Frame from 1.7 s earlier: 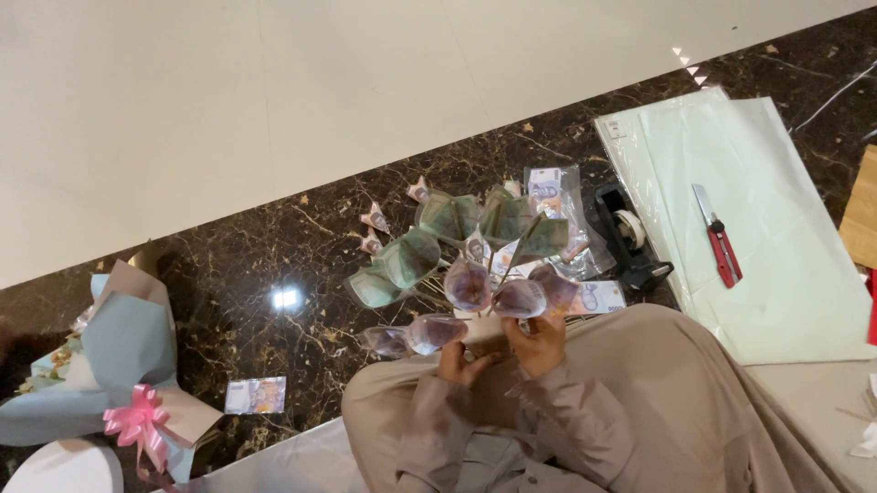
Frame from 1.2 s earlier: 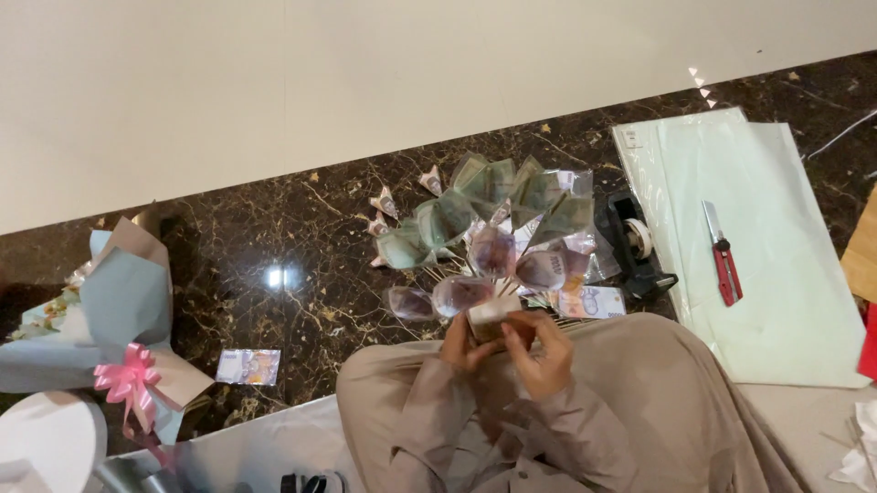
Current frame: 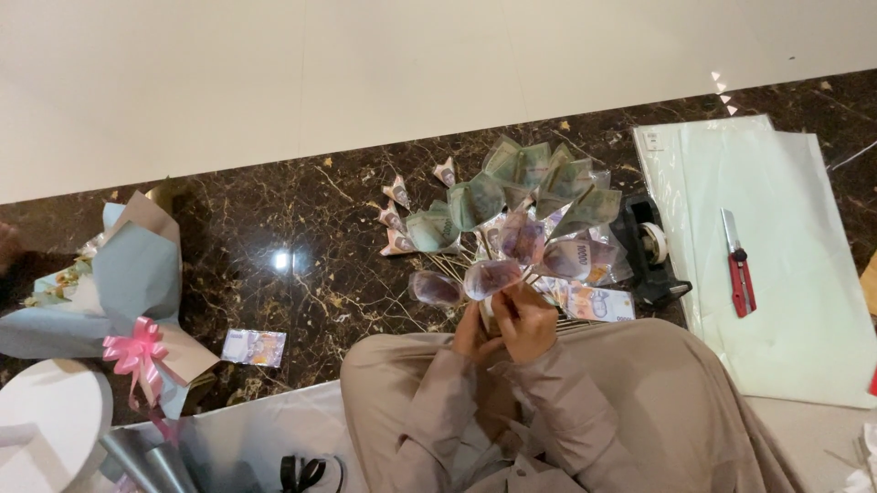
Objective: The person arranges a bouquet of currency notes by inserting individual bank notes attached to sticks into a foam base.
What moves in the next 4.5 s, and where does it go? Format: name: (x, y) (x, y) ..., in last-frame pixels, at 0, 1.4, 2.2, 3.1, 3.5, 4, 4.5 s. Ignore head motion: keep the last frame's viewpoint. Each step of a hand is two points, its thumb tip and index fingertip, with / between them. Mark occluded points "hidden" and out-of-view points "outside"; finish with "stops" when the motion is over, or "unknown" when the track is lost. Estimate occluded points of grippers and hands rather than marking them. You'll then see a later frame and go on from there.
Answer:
banknote bouquet in foam base: (514, 236) (525, 238) (517, 238) (505, 236) (504, 236) (498, 238) (498, 243)
purple banknote cone on stick: (434, 288) (447, 302) (434, 290) (427, 292) (422, 292) (418, 289) (419, 283)
left hand: (512, 339)/(480, 284) (517, 331)/(499, 283) (511, 343)/(491, 300) (466, 292)/(455, 314) (458, 298)/(457, 311) (450, 294)/(457, 300) (454, 300)/(454, 302)
right hand: (499, 294)/(501, 302) (476, 303)/(480, 297) (494, 313)/(536, 287) (489, 306)/(514, 271) (486, 318)/(506, 287) (490, 314)/(503, 282) (488, 320)/(492, 304)

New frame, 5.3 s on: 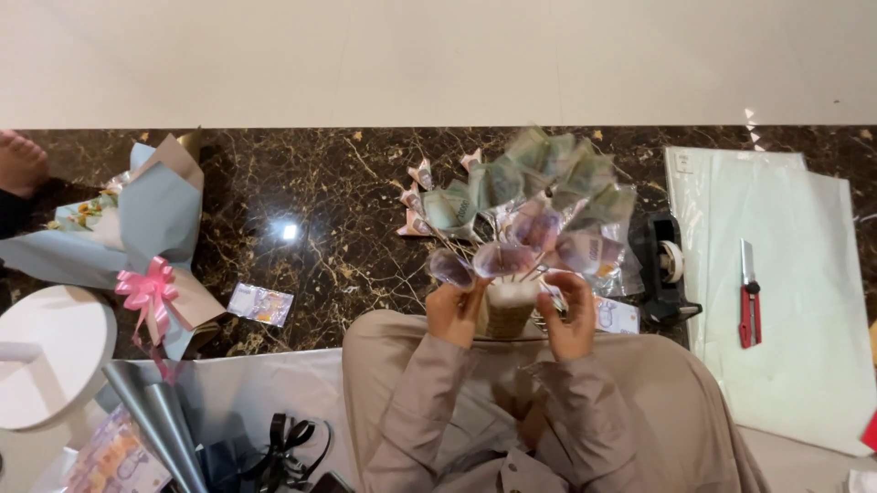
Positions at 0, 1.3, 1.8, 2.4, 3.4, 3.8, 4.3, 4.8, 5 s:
banknote bouquet in foam base: (528, 226) (530, 236) (528, 240) (525, 240) (522, 236) (521, 236) (521, 239) (544, 234) (566, 221)
purple banknote cone on stick: (451, 270) (458, 281) (438, 280) (448, 263) (374, 226) (387, 222) (404, 261) (309, 230) (374, 236)
left hand: (484, 283)/(484, 291) (474, 304)/(476, 305) (459, 288)/(473, 287) (460, 289)/(466, 292) (418, 258)/(430, 261) (424, 255)/(434, 256) (440, 274)/(450, 275) (349, 251)/(357, 246) (394, 257)/(399, 258)
right hand: (538, 294)/(555, 276) (497, 311)/(505, 298) (496, 314)/(505, 304) (494, 313)/(504, 303) (491, 312)/(502, 300) (491, 312)/(502, 302) (489, 314)/(500, 303) (497, 312)/(513, 298) (502, 299)/(529, 283)

